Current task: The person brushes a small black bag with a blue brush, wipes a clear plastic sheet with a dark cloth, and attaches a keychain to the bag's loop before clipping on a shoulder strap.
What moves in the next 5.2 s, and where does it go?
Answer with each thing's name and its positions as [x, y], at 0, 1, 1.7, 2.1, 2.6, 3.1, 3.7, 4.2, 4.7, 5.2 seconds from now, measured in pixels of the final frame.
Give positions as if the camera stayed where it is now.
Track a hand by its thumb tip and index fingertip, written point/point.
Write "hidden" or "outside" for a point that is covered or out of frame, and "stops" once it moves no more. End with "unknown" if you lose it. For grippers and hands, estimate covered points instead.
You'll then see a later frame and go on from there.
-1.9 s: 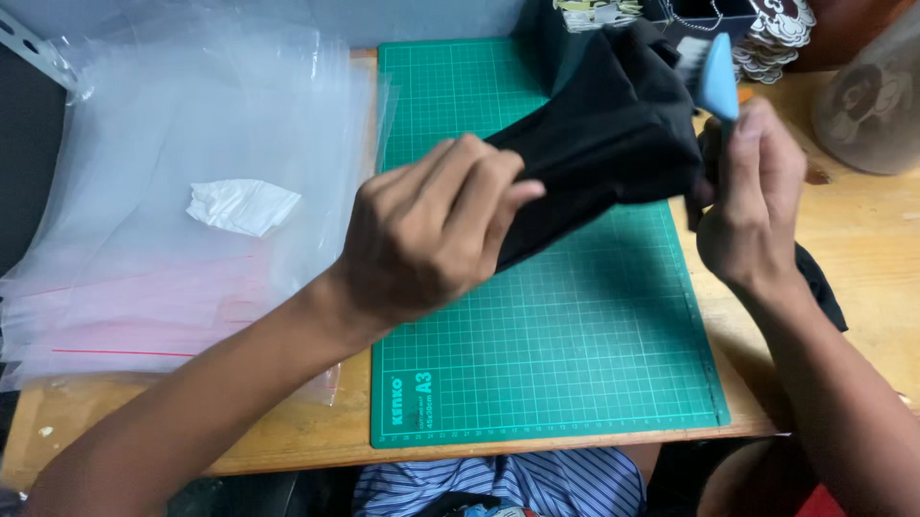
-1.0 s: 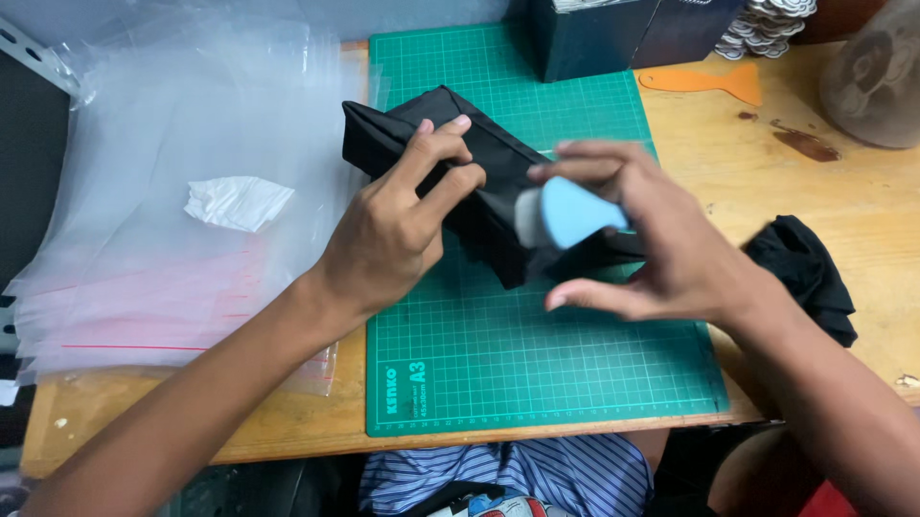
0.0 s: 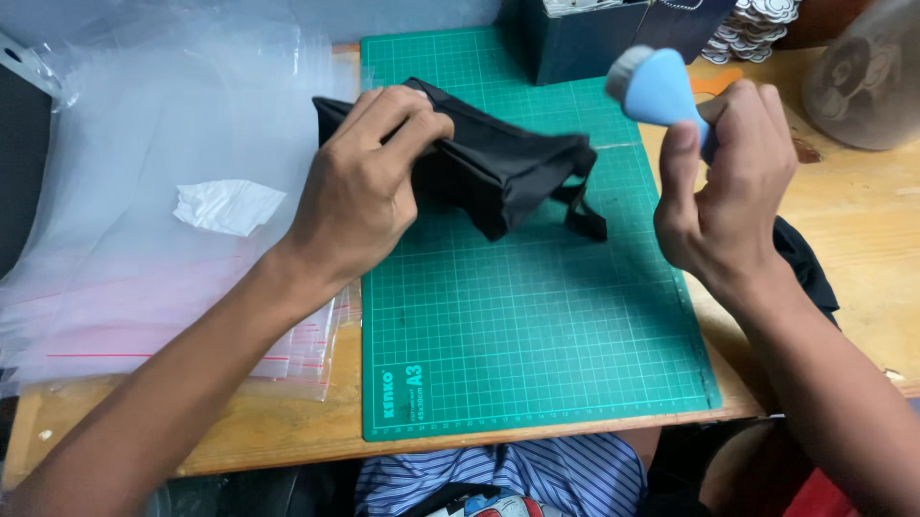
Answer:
small black bag: [474, 158] [583, 115] [583, 120] [586, 133] [575, 133] [573, 139] [557, 125] [541, 123] [540, 136] [539, 132]
blue brush: [676, 103] [725, 127] [723, 110] [710, 129] [733, 128] [694, 174] [556, 219] [537, 236] [616, 170] [692, 150]
left hand: [396, 139]/[445, 133] [562, 94]/[583, 93] [597, 161]/[553, 168] [601, 208]/[517, 184] [541, 250]/[500, 210] [495, 219]/[494, 181] [465, 202]/[475, 175] [458, 198]/[473, 192] [486, 226]/[481, 199] [468, 204]/[475, 201]
right hand: [689, 124]/[708, 155] [638, 160]/[685, 178] [600, 174]/[689, 169] [594, 182]/[673, 185] [608, 168]/[683, 180] [580, 208]/[648, 224] [568, 238]/[592, 231] [549, 250]/[577, 250] [620, 196]/[654, 192] [692, 183]/[726, 189]

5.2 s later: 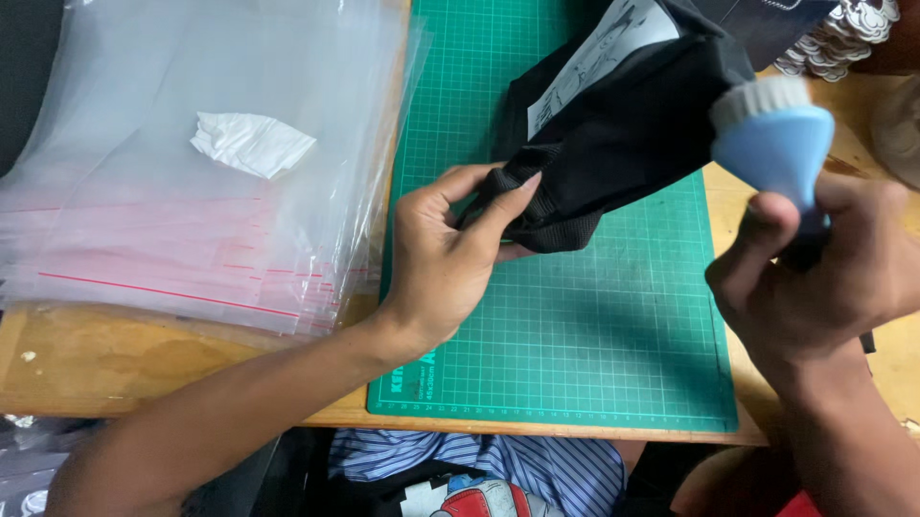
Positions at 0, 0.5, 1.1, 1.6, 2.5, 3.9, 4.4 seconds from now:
small black bag: [625, 115] [605, 75] [552, 212] [543, 225] [507, 233] [512, 227] [519, 226]
blue brush: [779, 161] [802, 159] [569, 248] [566, 261] [515, 128] [491, 203] [516, 174]
left hand: [530, 183]/[535, 181] [499, 129]/[490, 176] [406, 183]/[440, 253] [473, 253]/[477, 201] [452, 279]/[396, 218] [456, 275]/[396, 212] [442, 262]/[404, 202]
right hand: [775, 197]/[805, 208] [815, 205]/[798, 201] [546, 277]/[557, 208] [551, 294]/[559, 239] [527, 146]/[528, 122] [501, 214]/[504, 192] [529, 189]/[524, 157]

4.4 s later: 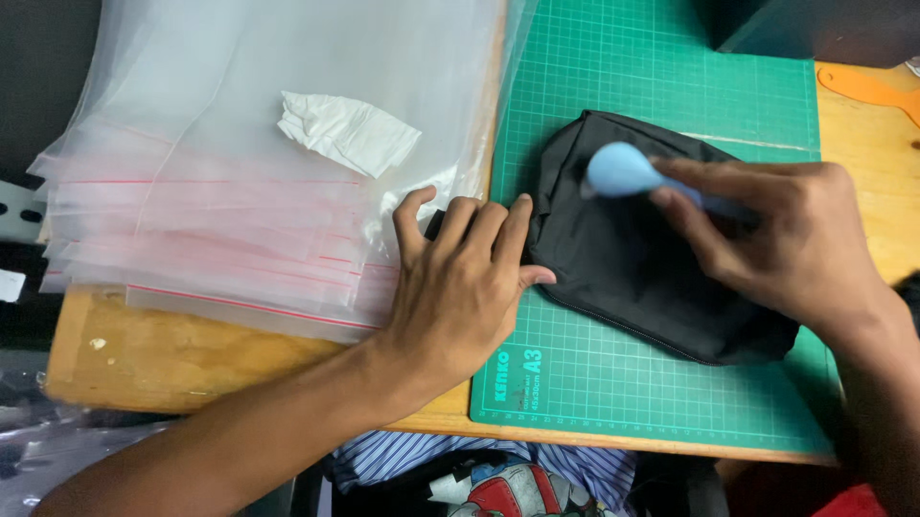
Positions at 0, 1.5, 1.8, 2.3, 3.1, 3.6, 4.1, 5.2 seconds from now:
small black bag: [664, 241] [672, 245] [677, 236] [686, 239] [690, 232] [732, 186] [745, 162] [727, 184]
blue brush: [650, 178] [634, 131] [615, 166] [645, 127] [630, 154] [676, 161] [658, 213] [773, 94]
left hand: [558, 270]/[526, 203] [557, 275]/[531, 206] [558, 277]/[533, 207] [555, 261]/[564, 248] [570, 270]/[572, 179] [639, 415]/[662, 327] [625, 342]/[616, 248] [620, 349]/[621, 253]
right hand: [665, 197]/[662, 161] [642, 142]/[641, 115] [626, 186]/[624, 144] [655, 147]/[651, 111] [637, 175]/[633, 135] [705, 199]/[690, 154] [685, 231]/[657, 200] [782, 113]/[780, 95]

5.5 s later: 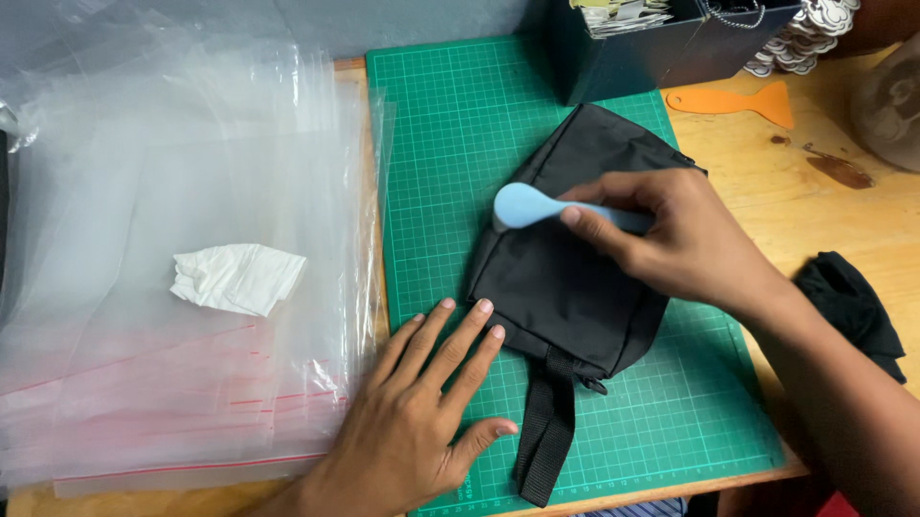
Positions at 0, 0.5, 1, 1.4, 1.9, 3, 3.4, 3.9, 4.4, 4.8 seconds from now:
blue brush: [558, 210] [544, 250] [577, 177] [569, 180] [543, 252] [521, 272] [530, 254] [542, 227] [550, 214] [531, 246]
right hand: [569, 217]/[562, 210] [563, 259]/[545, 255] [592, 187]/[585, 172] [587, 195]/[577, 179] [557, 263]/[550, 251] [533, 286]/[527, 264] [543, 265]/[538, 243] [555, 235]/[551, 219] [562, 221]/[561, 206] [545, 254]/[541, 240]

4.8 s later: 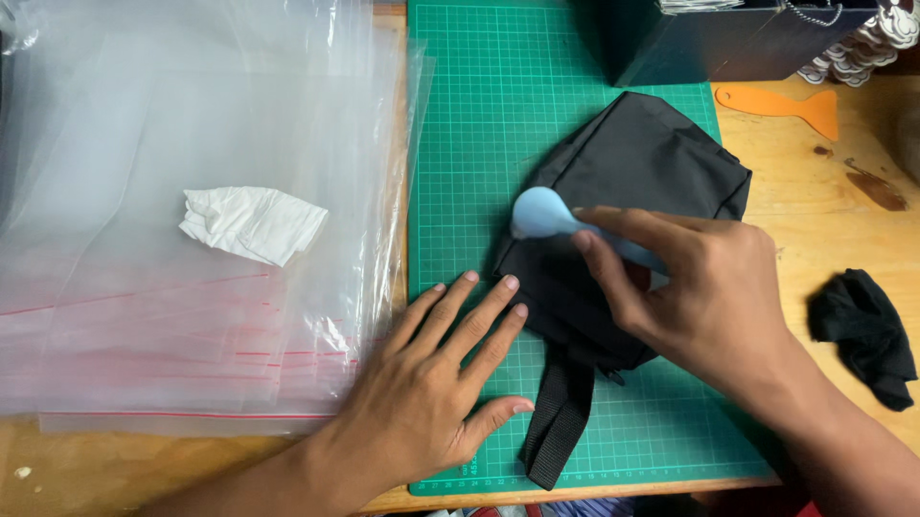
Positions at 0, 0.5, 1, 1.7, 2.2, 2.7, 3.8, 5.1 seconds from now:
small black bag: [621, 227] [615, 237] [624, 235] [632, 244] [599, 248] [577, 230] [536, 245] [539, 240]
blue brush: [572, 225] [623, 157] [575, 233] [711, 91] [729, 100] [762, 169] [716, 171] [712, 214]
left hand: [533, 403]/[525, 310] [532, 403]/[526, 311] [532, 403]/[529, 311] [546, 454]/[546, 345] [524, 411]/[491, 286] [545, 450]/[546, 330] [453, 334]/[463, 331] [458, 331]/[466, 331]
right hand: [588, 235]/[584, 220] [634, 162]/[636, 150] [588, 244]/[571, 224] [719, 104]/[729, 98] [709, 141]/[723, 158] [765, 144]/[822, 200] [728, 158]/[776, 192] [699, 221]/[707, 236]

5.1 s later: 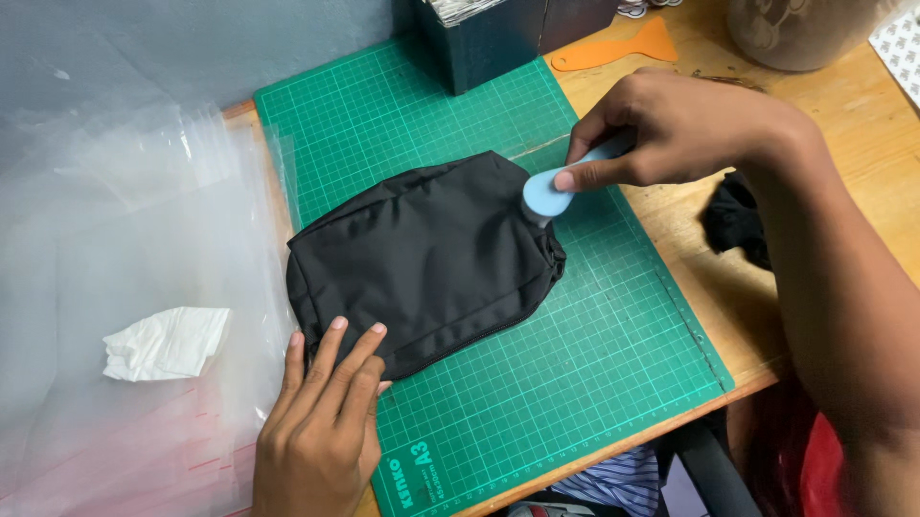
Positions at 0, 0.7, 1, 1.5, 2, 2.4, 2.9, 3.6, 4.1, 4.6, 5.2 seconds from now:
small black bag: [423, 263] [426, 257] [431, 273] [427, 269] [438, 269] [436, 265] [441, 273] [452, 261] [450, 251] [447, 251] [437, 258]
blue brush: [569, 178] [439, 299] [420, 236] [414, 210] [474, 143] [466, 209] [470, 166] [545, 158] [538, 146] [570, 225] [539, 250]
left hand: [374, 373]/[383, 369] [380, 398]/[408, 372] [372, 403]/[412, 384] [396, 392]/[414, 382] [422, 396]/[415, 384] [425, 400]/[418, 383] [428, 401]/[421, 385] [431, 403]/[424, 378] [432, 401]/[431, 370] [430, 395]/[431, 369] [421, 381]/[411, 362]
right hand: [557, 191]/[579, 198] [464, 303]/[430, 291] [451, 245]/[425, 221] [441, 223]/[415, 198] [499, 156]/[484, 128] [492, 212]/[474, 191] [496, 174]/[483, 150] [566, 152]/[549, 147] [560, 147]/[545, 143] [591, 224]/[556, 220] [555, 249]/[535, 235]

